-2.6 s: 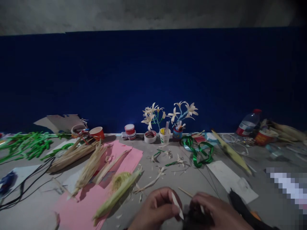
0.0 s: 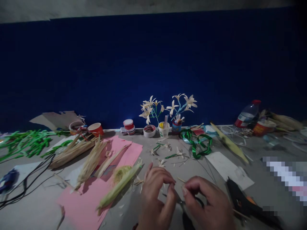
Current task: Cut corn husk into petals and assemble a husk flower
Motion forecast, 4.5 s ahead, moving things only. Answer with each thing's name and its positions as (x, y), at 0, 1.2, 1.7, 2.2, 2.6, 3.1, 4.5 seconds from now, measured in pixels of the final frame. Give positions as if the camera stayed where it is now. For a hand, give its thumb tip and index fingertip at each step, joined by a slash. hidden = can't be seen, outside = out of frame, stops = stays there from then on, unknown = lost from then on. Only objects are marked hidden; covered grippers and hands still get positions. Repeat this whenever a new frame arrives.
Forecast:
small pale corn husk petal: hidden hidden hidden (178, 193) (181, 196) (181, 208) (181, 196)
left hand: (167, 185)/(172, 188) (171, 194)/(176, 199) (167, 192)/(172, 198) (170, 190)/(169, 201) (175, 201)/(177, 198) (180, 206)/(175, 211) (171, 196)/(172, 199)
right hand: (189, 188)/(189, 197) (185, 189)/(183, 196) (189, 187)/(186, 188) (191, 193)/(179, 189) (183, 196)/(185, 200) (180, 204)/(185, 206) (184, 190)/(187, 199)

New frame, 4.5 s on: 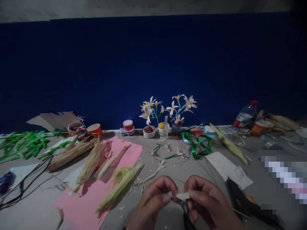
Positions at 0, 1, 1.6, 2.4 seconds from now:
small pale corn husk petal: (183, 196) (185, 207) (184, 204) (184, 205)
left hand: (172, 196)/(174, 199) (181, 207)/(175, 210) (183, 207)/(177, 211) (177, 208)/(173, 210)
right hand: (186, 190)/(188, 199) (185, 209)/(187, 207) (184, 208)/(190, 210) (196, 197)/(198, 205)

